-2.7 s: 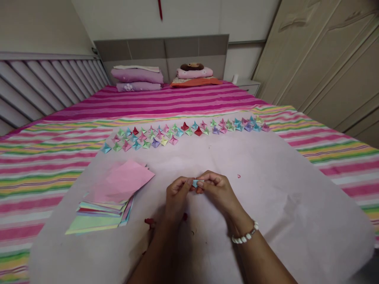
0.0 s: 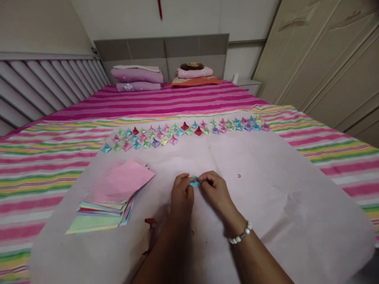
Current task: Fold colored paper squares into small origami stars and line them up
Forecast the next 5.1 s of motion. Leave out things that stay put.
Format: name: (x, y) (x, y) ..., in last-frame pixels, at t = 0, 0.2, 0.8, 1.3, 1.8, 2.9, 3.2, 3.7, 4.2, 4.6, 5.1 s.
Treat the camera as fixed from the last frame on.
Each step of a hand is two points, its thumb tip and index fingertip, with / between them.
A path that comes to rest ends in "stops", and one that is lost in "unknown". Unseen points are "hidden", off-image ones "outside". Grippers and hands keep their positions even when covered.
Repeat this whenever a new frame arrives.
light blue origami star: (195, 182) (196, 182) (197, 182) (197, 180) (195, 177) (184, 139) stops
left hand: (188, 186)/(196, 179) (191, 185)/(197, 179) (192, 184)/(197, 178) (191, 183)/(197, 178) (189, 181)/(193, 171) (192, 183)/(189, 169) stops
right hand: (204, 182)/(198, 181) (204, 182)/(197, 181) (204, 181)/(197, 180) (206, 184)/(197, 180) (204, 182)/(198, 181) (190, 141)/(186, 143) (188, 141)/(185, 143) (186, 143)/(188, 138) (189, 143)/(184, 139) (187, 142)/(184, 142) (193, 167)/(188, 163)

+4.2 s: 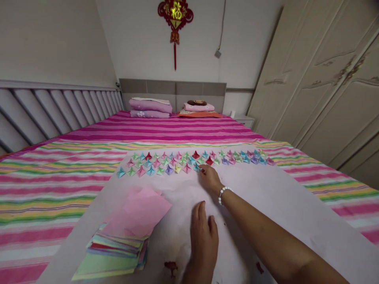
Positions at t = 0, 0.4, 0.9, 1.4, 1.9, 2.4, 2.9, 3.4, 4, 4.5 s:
left hand: (208, 217)/(205, 201) (209, 217)/(205, 201) (208, 217)/(205, 200) (206, 215)/(204, 201) (210, 219)/(211, 209) (131, 234)/(136, 225) (120, 232)/(127, 221) (121, 241)/(128, 234) (137, 235)/(139, 233) (119, 240)/(122, 238)
right hand: (203, 172)/(197, 168) (201, 171)/(197, 170) (211, 199)/(206, 194) (227, 250)/(221, 230) stops

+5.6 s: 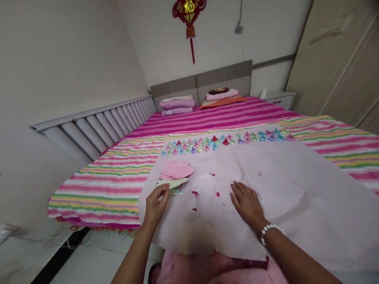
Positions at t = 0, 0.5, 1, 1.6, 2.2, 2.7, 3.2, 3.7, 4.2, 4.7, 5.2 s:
light green paper square: (172, 184) (196, 194) (231, 208) (236, 220) (229, 204) (235, 196) (231, 193) (229, 196) (224, 199) stops
left hand: (168, 192)/(169, 190) (198, 216)/(203, 214) (223, 233)/(226, 218) (224, 215)/(225, 210) (219, 203)/(220, 204) (222, 200)/(217, 188) (220, 195)/(214, 186) (228, 199)/(225, 200) (226, 198)/(223, 196) (229, 205)/(230, 203) (232, 208)/(232, 206)
right hand: (232, 193)/(231, 185) (235, 191)/(229, 193) (242, 209)/(235, 198) (247, 215)/(239, 205) (247, 215)/(244, 203) (247, 199)/(247, 202) (245, 201)/(252, 191) (242, 202)/(242, 192) (245, 214)/(242, 194) (239, 220)/(235, 216) (237, 211)/(240, 211)

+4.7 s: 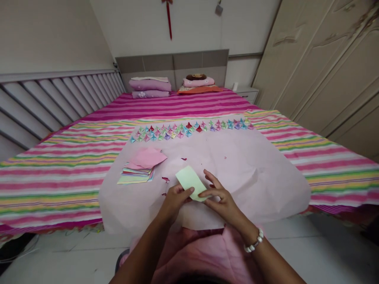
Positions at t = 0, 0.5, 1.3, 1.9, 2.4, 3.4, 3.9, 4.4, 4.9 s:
light green paper square: (192, 183) (194, 181) (201, 187) (201, 187) (200, 191) stops
left hand: (196, 187)/(197, 185) (198, 189)/(198, 187) (196, 191)/(191, 182) (194, 187)/(194, 186) (193, 187)/(193, 192) (195, 189)/(199, 197) (195, 189)/(194, 195) (202, 189)/(194, 179) (197, 193)/(198, 184)
right hand: (203, 199)/(200, 196) (203, 192)/(205, 191) (202, 187)/(199, 182) (199, 188)/(202, 174) (198, 185)/(202, 188) (202, 184)/(201, 190) (199, 190)/(199, 187) (201, 189)/(197, 188) (205, 190)/(197, 185)

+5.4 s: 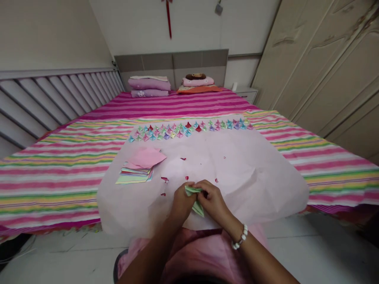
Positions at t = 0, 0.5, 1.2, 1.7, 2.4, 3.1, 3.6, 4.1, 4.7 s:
light green paper square: (195, 196) (200, 194) (199, 180) (200, 179) (200, 181) (199, 182) (198, 183) (198, 183) (198, 186)
left hand: (197, 193)/(198, 185) (197, 191)/(199, 188) (197, 187)/(200, 186) (198, 185)/(192, 171) (198, 187)/(197, 177) (196, 186)/(195, 178) (196, 187)/(200, 185) (196, 190)/(200, 180) (198, 184)/(197, 189)
right hand: (201, 194)/(190, 189) (205, 189)/(201, 185) (201, 183)/(204, 185) (202, 182)/(204, 184) (201, 185)/(202, 187) (199, 187)/(200, 188) (200, 188)/(199, 188) (200, 186)/(201, 186) (200, 184)/(204, 188)

